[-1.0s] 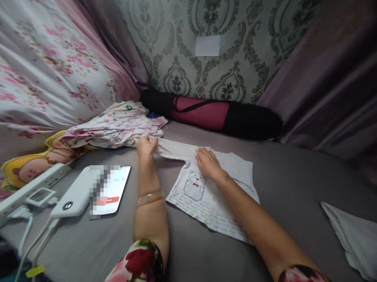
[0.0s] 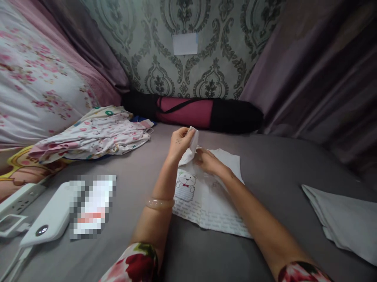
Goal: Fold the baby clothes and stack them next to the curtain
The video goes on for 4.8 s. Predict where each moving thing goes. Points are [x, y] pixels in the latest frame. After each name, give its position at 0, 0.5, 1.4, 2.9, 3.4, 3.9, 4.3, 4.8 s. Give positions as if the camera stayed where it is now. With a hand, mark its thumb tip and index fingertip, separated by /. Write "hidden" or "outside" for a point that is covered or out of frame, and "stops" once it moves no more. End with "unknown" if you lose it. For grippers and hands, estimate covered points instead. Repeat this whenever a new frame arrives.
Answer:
left hand: [197, 130]/[196, 135] [187, 140]/[190, 139] [187, 157]/[191, 149] [188, 164]/[186, 157] [187, 164]/[187, 158] [185, 163]/[183, 155] [181, 169]/[177, 162] [180, 168]/[175, 167]

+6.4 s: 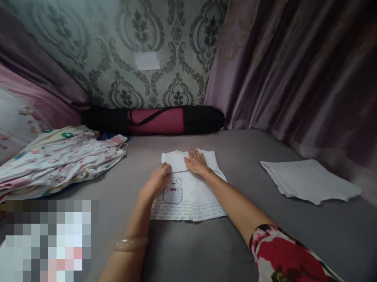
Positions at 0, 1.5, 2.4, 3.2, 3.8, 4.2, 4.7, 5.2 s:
white baby shirt with bear print: [188, 183] [196, 186] [197, 186] [196, 177] [196, 167] [193, 163] stops
left hand: [169, 175]/[173, 171] [186, 232]/[193, 212] [156, 221]/[163, 203] [159, 183]/[161, 180] [164, 159]/[164, 158] [165, 157]/[166, 157] [163, 160]/[161, 161] [163, 161]/[164, 159]
right hand: [185, 157]/[189, 152] [230, 248]/[210, 231] [242, 213]/[228, 204] [231, 178]/[227, 176] [221, 156]/[219, 156] [214, 154]/[213, 155] [215, 157]/[215, 154] [216, 157]/[212, 155]

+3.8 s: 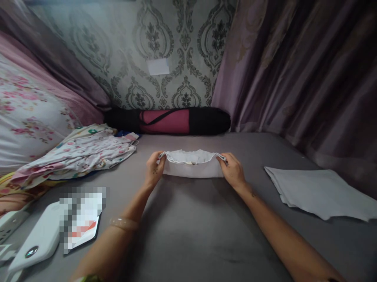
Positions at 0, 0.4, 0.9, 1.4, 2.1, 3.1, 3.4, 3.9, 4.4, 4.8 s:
left hand: [165, 155]/[166, 155] [169, 155]/[169, 154] [167, 157]/[165, 157] [166, 158]/[168, 156] [189, 162]/[188, 157] [179, 161]/[176, 157] [173, 159]/[173, 157] [164, 159]/[167, 154] [155, 156]/[158, 152] [154, 153]/[157, 152]
right hand: [219, 157]/[218, 157] [215, 155]/[214, 156] [216, 158]/[218, 155] [217, 158]/[214, 156] [191, 165]/[188, 157] [186, 161]/[186, 153] [178, 160]/[180, 152] [172, 161]/[176, 153] [167, 161]/[171, 153] [160, 166]/[161, 155]

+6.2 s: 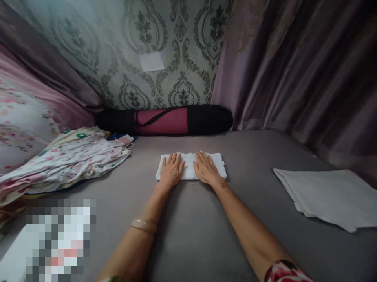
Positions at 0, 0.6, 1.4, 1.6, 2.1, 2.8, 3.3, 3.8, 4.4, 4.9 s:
left hand: [184, 162]/[180, 155] [180, 164]/[175, 158] [172, 162]/[166, 156] [171, 162]/[166, 156] [188, 165]/[185, 157] [189, 158]/[187, 153] [184, 160]/[179, 154] [177, 159]/[172, 153] [181, 155]/[173, 149] [191, 161]/[183, 154]

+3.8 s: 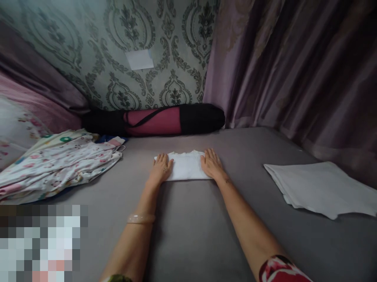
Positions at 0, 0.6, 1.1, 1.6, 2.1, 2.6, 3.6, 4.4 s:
white baby shirt with bear print: [186, 166] [186, 166] [186, 166] [186, 166] [186, 166] [186, 166] [185, 166] [204, 179]
left hand: [171, 160]/[166, 154] [174, 156]/[166, 150] [185, 161]/[177, 155] [175, 158]/[172, 156] [175, 160]/[170, 154] [170, 160]/[165, 155] [165, 159]/[163, 157] [171, 183]/[169, 178]
right hand: [202, 157]/[206, 151] [198, 155]/[202, 146] [188, 162]/[191, 153] [179, 166]/[179, 158] [190, 160]/[193, 153] [201, 157]/[207, 150] [206, 158]/[204, 155] [236, 178]/[232, 176]

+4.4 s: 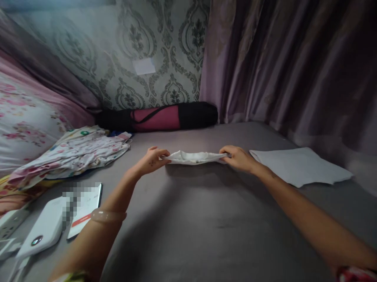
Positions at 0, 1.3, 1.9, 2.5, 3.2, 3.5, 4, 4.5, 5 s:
white baby shirt with bear print: [196, 158] [194, 177] stops
left hand: [170, 161]/[169, 159] [187, 177]/[187, 167] [194, 189]/[190, 165] [195, 174]/[191, 163] [194, 184]/[191, 168] [193, 187]/[188, 165] [185, 179]/[180, 164] [176, 174]/[173, 163] [175, 172]/[172, 164]
right hand: [221, 157]/[219, 156] [198, 175]/[193, 164] [194, 182]/[191, 166] [194, 175]/[189, 164] [196, 179]/[192, 166] [199, 177]/[198, 163] [205, 173]/[206, 162] [214, 171]/[215, 160] [212, 171]/[212, 161]

